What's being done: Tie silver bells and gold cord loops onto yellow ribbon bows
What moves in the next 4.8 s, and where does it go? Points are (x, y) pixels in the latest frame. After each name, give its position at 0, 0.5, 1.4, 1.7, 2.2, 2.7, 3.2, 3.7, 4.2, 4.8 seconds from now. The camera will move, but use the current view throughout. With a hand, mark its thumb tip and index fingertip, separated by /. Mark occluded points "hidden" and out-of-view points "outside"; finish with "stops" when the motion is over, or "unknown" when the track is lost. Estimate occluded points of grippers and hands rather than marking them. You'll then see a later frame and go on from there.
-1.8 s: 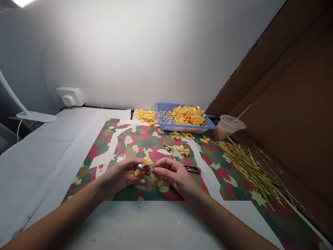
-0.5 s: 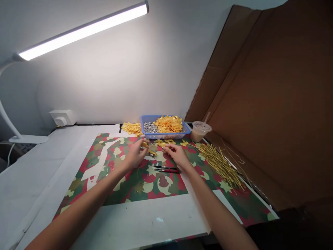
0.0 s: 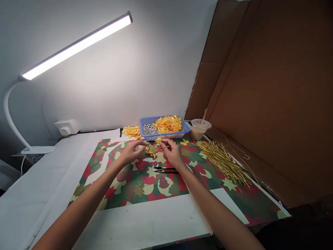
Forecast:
bunch of yellow bows with bells: (151, 151) (155, 152) (106, 160) (87, 163) stops
yellow ribbon bow: hidden hidden hidden hidden (126, 137) (130, 163) (137, 171) (139, 174) (140, 174) (131, 168)
left hand: (145, 146)/(147, 147) (154, 158)/(155, 153) (119, 142)/(117, 140) (146, 144)/(145, 139) (132, 135)/(131, 132) (128, 160)/(126, 154) (139, 170)/(138, 157) (141, 172)/(141, 169) (143, 173)/(141, 169) (133, 164)/(132, 163)
right hand: (160, 142)/(157, 143) (169, 137)/(164, 139) (168, 141)/(165, 145) (164, 146)/(162, 149) (164, 145)/(162, 148) (156, 152)/(155, 155) (142, 168)/(143, 168) (143, 167)/(145, 165) (142, 167)/(144, 167) (148, 172)/(149, 173)

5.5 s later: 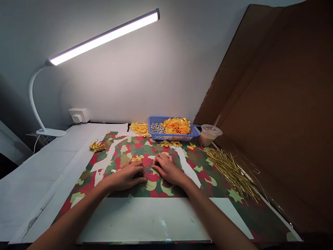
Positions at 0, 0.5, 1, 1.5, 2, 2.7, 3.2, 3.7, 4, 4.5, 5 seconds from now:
thin gold cord: (146, 178) (142, 157) (146, 160) (147, 163) (144, 170) (150, 162) (148, 164) (148, 171) (148, 168) stops
left hand: (147, 178)/(143, 181) (143, 155)/(140, 157) (147, 160)/(144, 159) (144, 166)/(149, 167) (145, 170)/(141, 174) (144, 158)/(150, 163) (145, 165)/(148, 167) (148, 172)/(148, 174) (148, 169)/(147, 172) (148, 166)/(147, 169) (147, 165)/(144, 167)
right hand: (154, 166)/(154, 169) (151, 162)/(152, 163) (151, 161)/(147, 160) (149, 162)/(147, 164) (146, 169)/(145, 171) (152, 163)/(151, 164) (151, 164)/(150, 167) (150, 169)/(150, 171) (150, 168)/(150, 163) (147, 169)/(150, 168) (149, 166)/(151, 167)

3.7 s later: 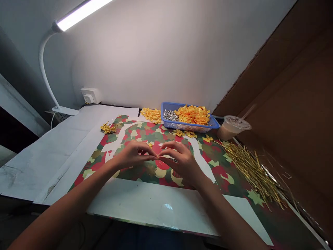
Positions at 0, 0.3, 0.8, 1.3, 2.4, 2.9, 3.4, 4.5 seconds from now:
thin gold cord: (158, 157) (158, 154) (158, 152) (159, 152) (158, 149) (158, 150) (155, 154) (157, 152)
left hand: (157, 158)/(157, 159) (158, 154)/(157, 157) (158, 151)/(156, 155) (157, 151)/(154, 152) (157, 149)/(149, 143) (158, 151)/(152, 145) stops
right hand: (160, 155)/(160, 157) (160, 154)/(160, 149) (157, 154)/(160, 154) (159, 151)/(161, 153) (160, 151)/(159, 152) (158, 151)/(159, 154) (157, 155)/(157, 157) (158, 153)/(159, 155)

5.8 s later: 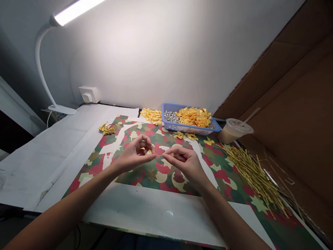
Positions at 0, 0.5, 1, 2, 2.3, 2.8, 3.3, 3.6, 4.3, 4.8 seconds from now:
left hand: (158, 155)/(149, 147) (156, 152)/(149, 146) (160, 156)/(152, 148) (162, 159)/(152, 150) (162, 159)/(153, 150) (158, 157)/(153, 150) (159, 156)/(158, 151) (164, 159)/(163, 156) (162, 153)/(163, 153) (162, 153)/(161, 156)
right hand: (163, 155)/(164, 158) (163, 155)/(164, 157) (163, 155)/(163, 158) (160, 158)/(160, 160) (160, 160)/(160, 154) (158, 161)/(158, 162) (162, 154)/(162, 156) (164, 152)/(163, 155) (163, 152)/(162, 155) (162, 153)/(161, 157)

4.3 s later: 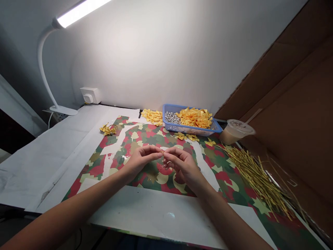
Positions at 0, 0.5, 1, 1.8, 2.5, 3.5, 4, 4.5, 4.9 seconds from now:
left hand: (164, 154)/(164, 154) (164, 154)/(162, 157) (164, 155)/(163, 157) (164, 155)/(163, 157) (163, 156)/(161, 153) (163, 154)/(152, 150) (162, 153)/(150, 150) (162, 154)/(151, 150) (159, 157)/(152, 152)

